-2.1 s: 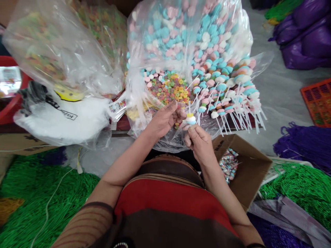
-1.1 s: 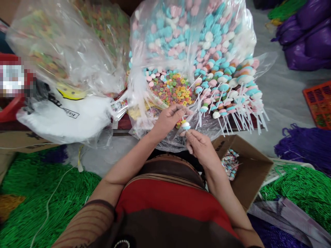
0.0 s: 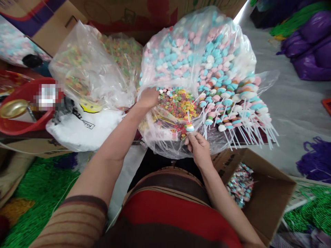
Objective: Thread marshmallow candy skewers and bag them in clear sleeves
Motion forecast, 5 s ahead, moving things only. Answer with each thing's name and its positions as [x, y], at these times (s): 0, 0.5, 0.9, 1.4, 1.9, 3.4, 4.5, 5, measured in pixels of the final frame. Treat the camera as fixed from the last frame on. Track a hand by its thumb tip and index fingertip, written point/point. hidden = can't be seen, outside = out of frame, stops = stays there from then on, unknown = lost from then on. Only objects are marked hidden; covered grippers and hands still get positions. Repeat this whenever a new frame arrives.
marshmallow candy skewer: [190, 127] [193, 127] [193, 113] [199, 116] [199, 117] [189, 140] [194, 127] [191, 128]
pink marshmallow: hidden [160, 96] [182, 120] [184, 124] [188, 125] [181, 122] [194, 121] [191, 122]
left hand: [156, 99]/[158, 97] [161, 101]/[161, 100] [183, 124]/[184, 120] [182, 123]/[183, 121] [187, 125]/[186, 125] [184, 123]/[181, 119] [158, 98]/[165, 95] [158, 93]/[159, 92]
right hand: [189, 132]/[187, 137] [191, 132]/[189, 137] [187, 118]/[186, 124] [189, 125]/[190, 126] [188, 127]/[189, 126] [192, 150]/[183, 149] [193, 132]/[189, 138] [191, 132]/[186, 137]

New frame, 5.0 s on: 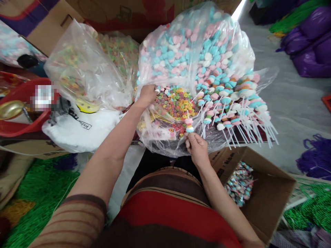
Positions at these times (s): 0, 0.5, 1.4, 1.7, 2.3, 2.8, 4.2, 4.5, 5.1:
marshmallow candy skewer: [189, 127] [189, 126] [192, 118] [195, 119] [190, 140] [194, 141] [186, 140] [189, 141] [197, 132]
pink marshmallow: [189, 121] [188, 121] [192, 112] [195, 113] [187, 134] [190, 135] [184, 134] [186, 136] [195, 127]
blue and white marshmallow: hidden hidden [185, 128] [185, 128] [179, 121] [184, 126] [181, 129] [180, 127] hidden
left hand: [156, 92]/[157, 91] [157, 91]/[159, 88] [183, 123]/[182, 125] [189, 130]/[190, 129] [181, 120]/[183, 119] [186, 127]/[188, 123] [176, 131]/[184, 126] [175, 128]/[181, 122] [180, 115]/[184, 115]
right hand: [189, 132]/[184, 136] [189, 132]/[184, 137] [186, 128]/[188, 131] [186, 128]/[189, 132] [192, 153]/[184, 152] [197, 152]/[188, 152] [188, 147]/[183, 152] [191, 150]/[185, 155] [196, 139]/[191, 143]

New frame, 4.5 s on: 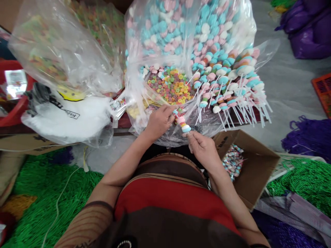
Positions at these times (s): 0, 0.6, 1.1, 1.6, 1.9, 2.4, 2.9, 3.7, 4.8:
marshmallow candy skewer: [184, 125] [192, 116] [189, 114] [188, 113] [190, 116] [191, 116] [191, 117] [196, 116] [181, 122]
pink marshmallow: [182, 120] [190, 111] [187, 109] [186, 107] [189, 110] [190, 110] [189, 111] [197, 112] [179, 118]
blue and white marshmallow: [175, 112] hidden hidden hidden hidden hidden hidden [158, 107] [172, 104]
left hand: [170, 113]/[176, 107] [174, 100]/[178, 100] [181, 100]/[180, 100] [179, 99]/[181, 101] [180, 101]/[181, 102] [185, 99]/[182, 100] [189, 100]/[184, 98] [157, 108]/[157, 106] [174, 107]/[169, 101]
right hand: [186, 134]/[181, 139] [191, 122]/[186, 127] [188, 119]/[184, 121] [185, 118]/[184, 121] [188, 121]/[185, 123] [190, 123]/[185, 127] [191, 125]/[185, 128] [194, 124]/[189, 128] [184, 132]/[178, 137]

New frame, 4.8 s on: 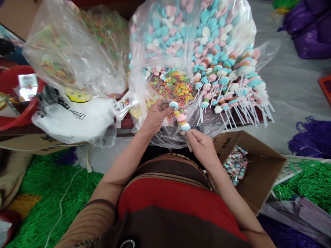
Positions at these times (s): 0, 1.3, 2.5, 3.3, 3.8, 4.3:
marshmallow candy skewer: [183, 122] [184, 112] hidden hidden hidden hidden
pink marshmallow: [181, 118] [182, 110] hidden hidden hidden hidden
blue and white marshmallow: [174, 105] [180, 100] hidden hidden hidden hidden
white skewer stick: hidden hidden hidden hidden [202, 115] [186, 119]
pair of white skewer sticks: hidden hidden hidden hidden [198, 108] [182, 112]
left hand: [175, 107]/[170, 102] [177, 106]/[175, 95] [174, 114]/[176, 107] [175, 113]/[177, 109] [175, 113]/[178, 108] [190, 121]/[185, 128]
right hand: [185, 132]/[179, 137] [191, 122]/[185, 127] [203, 117]/[203, 116] [207, 114]/[207, 113] [206, 124]/[202, 129] [186, 138]/[186, 137]

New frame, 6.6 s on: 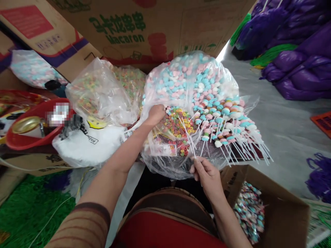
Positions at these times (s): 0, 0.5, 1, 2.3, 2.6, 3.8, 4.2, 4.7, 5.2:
white skewer stick: [193, 150] [196, 148] [199, 150] [196, 153] [196, 154] [198, 139] [194, 138] [198, 135] [187, 138]
pink marshmallow: hidden hidden hidden hidden hidden [181, 132] [185, 144] [184, 140] [180, 141]
blue marshmallow: hidden hidden hidden hidden hidden [176, 130] [180, 140] [180, 134] [176, 137]
right hand: [193, 158]/[190, 160] [197, 157]/[193, 159] [199, 160]/[194, 160] [196, 164]/[191, 164] [196, 164]/[192, 164] [195, 148]/[192, 147] [186, 147]/[184, 140] [185, 139]/[183, 139] [181, 143]/[181, 141]

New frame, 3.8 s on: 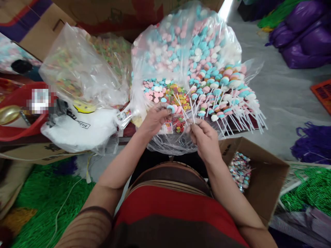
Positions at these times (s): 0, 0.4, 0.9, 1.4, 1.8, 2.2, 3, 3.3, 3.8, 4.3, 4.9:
white skewer stick: [193, 114] [188, 113] [193, 110] [181, 114] [192, 113] [191, 121] [184, 134] [184, 135] [190, 133] [191, 126] [193, 124]
pink marshmallow: [175, 109] [179, 121] [178, 117] [174, 118] [177, 121] [173, 118] [177, 121] [179, 123] [190, 133] [192, 129] [195, 130]
blue marshmallow: [170, 107] [174, 117] [174, 111] [171, 115] [168, 118] stops
left hand: [172, 108]/[167, 107] [175, 119]/[172, 117] [174, 112]/[174, 116] [174, 113]/[175, 120] [180, 122]/[183, 121] [175, 118]/[176, 118] [179, 121]/[179, 118] [182, 123]/[182, 120] [188, 134]/[193, 130] [180, 120]/[182, 115] [164, 106]/[168, 104]
right hand: [190, 123]/[186, 123] [180, 122]/[178, 117] [179, 115]/[177, 116] [176, 120]/[175, 118] [177, 117]/[180, 120] [185, 133]/[180, 125] [185, 144]/[178, 137] [184, 144]/[178, 140] [187, 136]/[185, 144] [192, 135]/[187, 140] [195, 137]/[190, 141]

